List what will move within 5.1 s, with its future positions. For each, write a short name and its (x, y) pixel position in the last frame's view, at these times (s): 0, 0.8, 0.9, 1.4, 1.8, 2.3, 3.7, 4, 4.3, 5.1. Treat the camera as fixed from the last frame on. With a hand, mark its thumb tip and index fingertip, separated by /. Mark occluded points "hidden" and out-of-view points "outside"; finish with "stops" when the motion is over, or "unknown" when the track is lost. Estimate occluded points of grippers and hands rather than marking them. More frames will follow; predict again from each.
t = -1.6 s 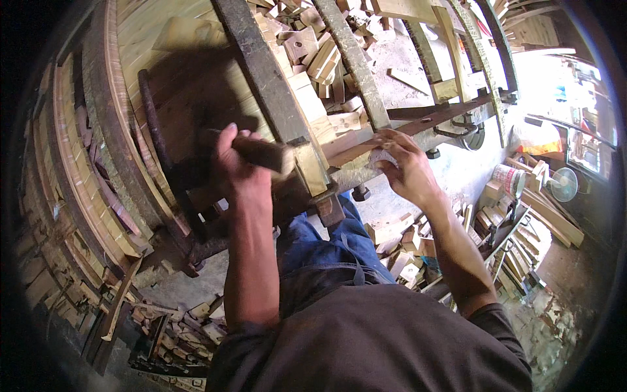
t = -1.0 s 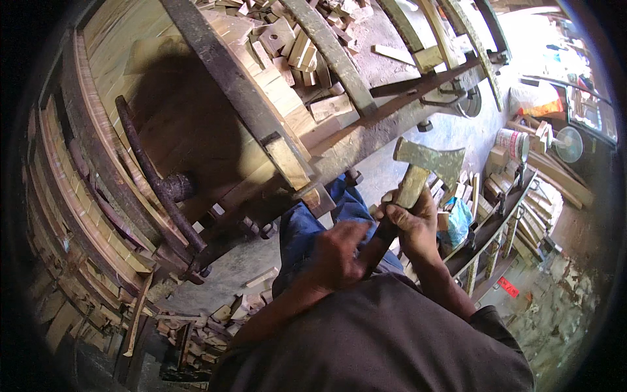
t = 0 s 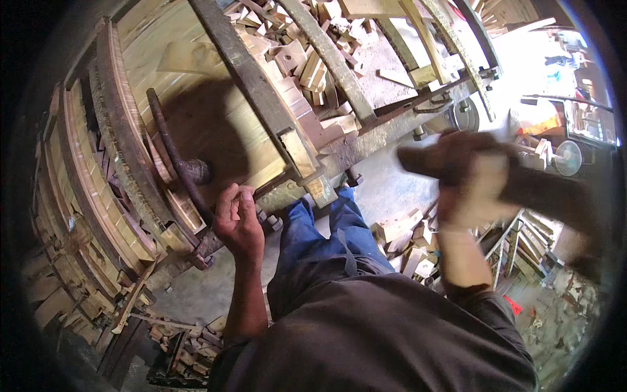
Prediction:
hatchet with wooden handle: (534, 191) (375, 150) (390, 146) (293, 151) (238, 139) (254, 167) stops
T-handle socket wrench: (179, 165) (179, 165) (179, 165) (186, 166) (178, 182) (247, 204) (354, 216) (357, 218) (362, 222) (349, 220)
steel hex clamp bolt: (354, 177) (354, 177) (354, 177) (354, 177) (354, 177) (354, 177) (330, 193) (333, 199) (343, 200) (351, 176)
left hand: (246, 193)/(241, 184) (223, 196)/(215, 186) (219, 197)/(209, 187) (201, 188)/(200, 185) (205, 210)/(203, 208) (321, 267)/(317, 258) (318, 246)/(309, 242) (327, 226)/(323, 219) (343, 212)/(340, 206) (318, 277)/(311, 268)
right hand: (443, 164)/(449, 150) (374, 186)/(377, 181) (371, 182)/(378, 180) (302, 209)/(299, 189) (242, 195)/(247, 158) (299, 241)/(277, 214) (373, 199)/(354, 188) (364, 212)/(361, 190) (360, 213)/(370, 189) (372, 208)/(367, 199)

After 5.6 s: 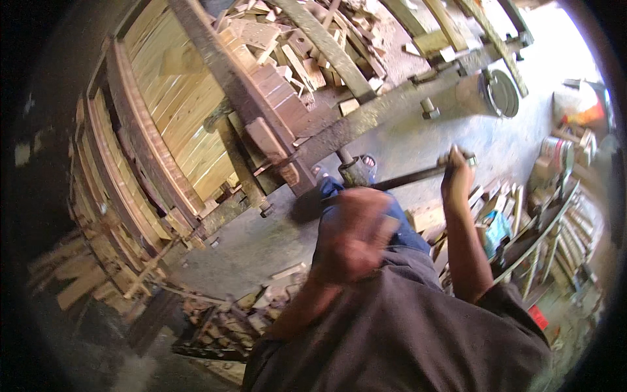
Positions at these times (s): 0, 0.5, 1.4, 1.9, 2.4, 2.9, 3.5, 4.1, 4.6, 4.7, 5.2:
T-handle socket wrench: (392, 183) (355, 193) (381, 190) (364, 188) (344, 210) (337, 239) (381, 199) (374, 192) (402, 211) (405, 217) (367, 196)
steel hex clamp bolt: (345, 157) (337, 161) (339, 165) (346, 156) (327, 186) (291, 256) (314, 189) (349, 164) (347, 159) stops
left hand: (385, 220)/(385, 204) (186, 218)/(172, 210) (187, 190)/(182, 179) (184, 198)/(178, 190) (191, 187)/(188, 180) (192, 188)/(190, 179) (191, 193)/(190, 188) (188, 199)/(187, 194) (189, 199)/(187, 194) (188, 197)/(186, 193) (187, 194)/(185, 189)
right hand: (448, 150)/(450, 149) (347, 174)/(341, 180) (428, 178)/(437, 168) (377, 171)/(363, 169) (313, 223)/(309, 225) (314, 248)/(343, 251) (459, 199)/(462, 191) (422, 143)/(421, 148) (410, 188)/(411, 193) (413, 198)/(415, 199) (361, 182)/(367, 179)

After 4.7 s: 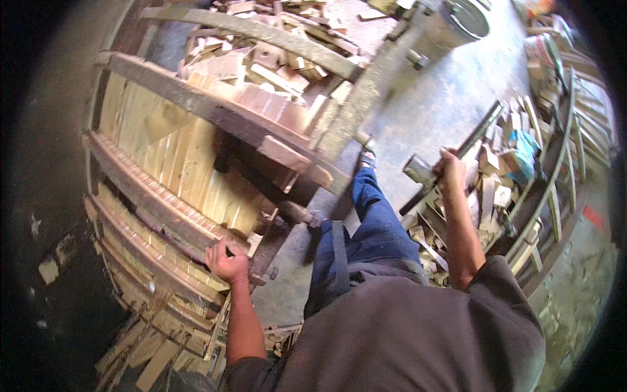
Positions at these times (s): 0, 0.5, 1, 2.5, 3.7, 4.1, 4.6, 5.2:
T-handle socket wrench: (441, 171) (399, 166) (409, 195) (438, 155) (349, 250) (364, 206) (354, 229) (396, 205)
steel hex clamp bolt: (364, 139) (364, 139) (357, 161) (361, 143) stops
steel hex clamp bolt: (315, 220) (315, 220) (315, 220) (315, 220) (315, 220) (312, 206) (322, 222) (309, 218)
right hand: (439, 150)/(441, 150) (388, 155)/(392, 150) (430, 183)/(433, 177) (438, 122)/(444, 130) (376, 229)/(382, 221) (411, 144)/(416, 140) (364, 149)/(363, 150) (390, 188)/(387, 189)

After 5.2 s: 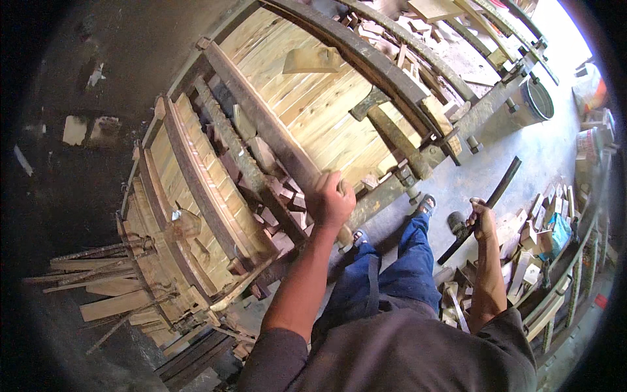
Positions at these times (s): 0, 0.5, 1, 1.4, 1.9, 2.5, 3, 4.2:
T-handle socket wrench: (472, 220) (425, 250) (424, 240) (419, 235) (429, 238) (434, 238) (422, 228) (412, 226)
left hand: (342, 182)/(339, 176) (390, 289)/(386, 274) (386, 278)/(381, 274) (381, 267)/(372, 266) (400, 248)/(396, 240) (408, 254)/(396, 257) (388, 256)/(379, 259) (365, 288)/(357, 288)
right hand: (472, 202)/(469, 204) (410, 265)/(406, 258) (438, 215)/(426, 217) (434, 215)/(421, 208) (428, 231)/(431, 213) (432, 231)/(436, 212) (431, 218)/(425, 205) (386, 276)/(379, 277)

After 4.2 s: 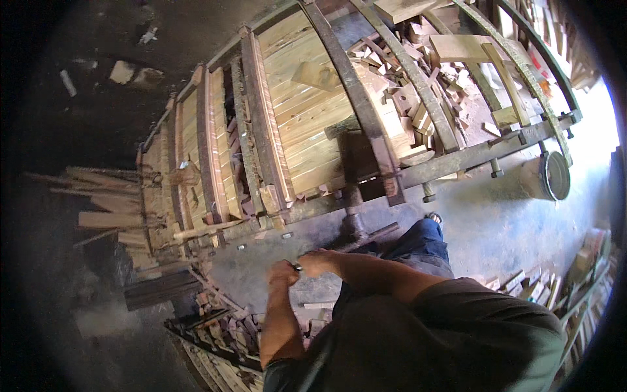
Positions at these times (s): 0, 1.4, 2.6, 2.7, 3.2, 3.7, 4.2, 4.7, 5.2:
T-handle socket wrench: (358, 241) (369, 257) (428, 233) (421, 232) (437, 220) (464, 210) (454, 233) (456, 252) (422, 237)
steel hex clamp bolt: (428, 192) (428, 192) (432, 197) (431, 194) (437, 183) (451, 176) (433, 191) stops
left hand: (295, 272)/(291, 269) (329, 283)/(323, 273) (380, 252)/(376, 249) (372, 253)/(366, 251) (403, 256)/(400, 246) (526, 238)/(530, 222) (528, 225)/(522, 224) (483, 287)/(488, 283) (371, 267)/(374, 254)
right hand: (314, 270)/(309, 269) (392, 244)/(387, 242) (446, 221)/(447, 220) (443, 224)/(443, 223) (395, 260)/(394, 248) (455, 228)/(456, 227) (447, 231)/(450, 237) (460, 237)/(447, 236) (448, 218)/(440, 217)

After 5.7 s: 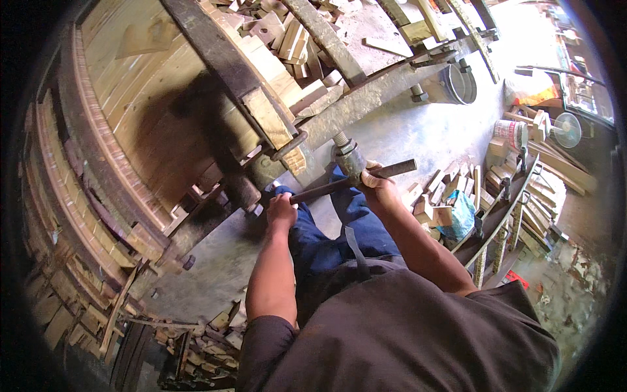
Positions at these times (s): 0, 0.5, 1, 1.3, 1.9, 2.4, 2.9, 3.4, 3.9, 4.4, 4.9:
T-handle socket wrench: (341, 183) (363, 183) (365, 184) (361, 182) (349, 180) (332, 182) (342, 187) (336, 199) (343, 208) (270, 257) (287, 231)
steel hex clamp bolt: (342, 142) (350, 152) (346, 157) (341, 155) (341, 146) (324, 139) (350, 133) (341, 136) (342, 142) (342, 142) hidden
left hand: (294, 204)/(290, 197) (322, 187)/(320, 175) (327, 211)/(320, 208) (323, 198)/(314, 199) (308, 201)/(298, 197) (285, 233)/(274, 230) (314, 255)/(298, 255) (334, 252)/(313, 251) (345, 260)/(330, 254) (217, 287)/(225, 293) (231, 247)/(238, 242)
right hand: (363, 172)/(359, 162) (365, 185)/(373, 172) (374, 170)/(376, 162) (370, 173)/(374, 162) (363, 174)/(364, 166) (305, 220)/(297, 212) (329, 217)/(308, 210) (339, 155)/(337, 137) (345, 167)/(342, 158) (278, 231)/(293, 203) (269, 233)/(288, 204)

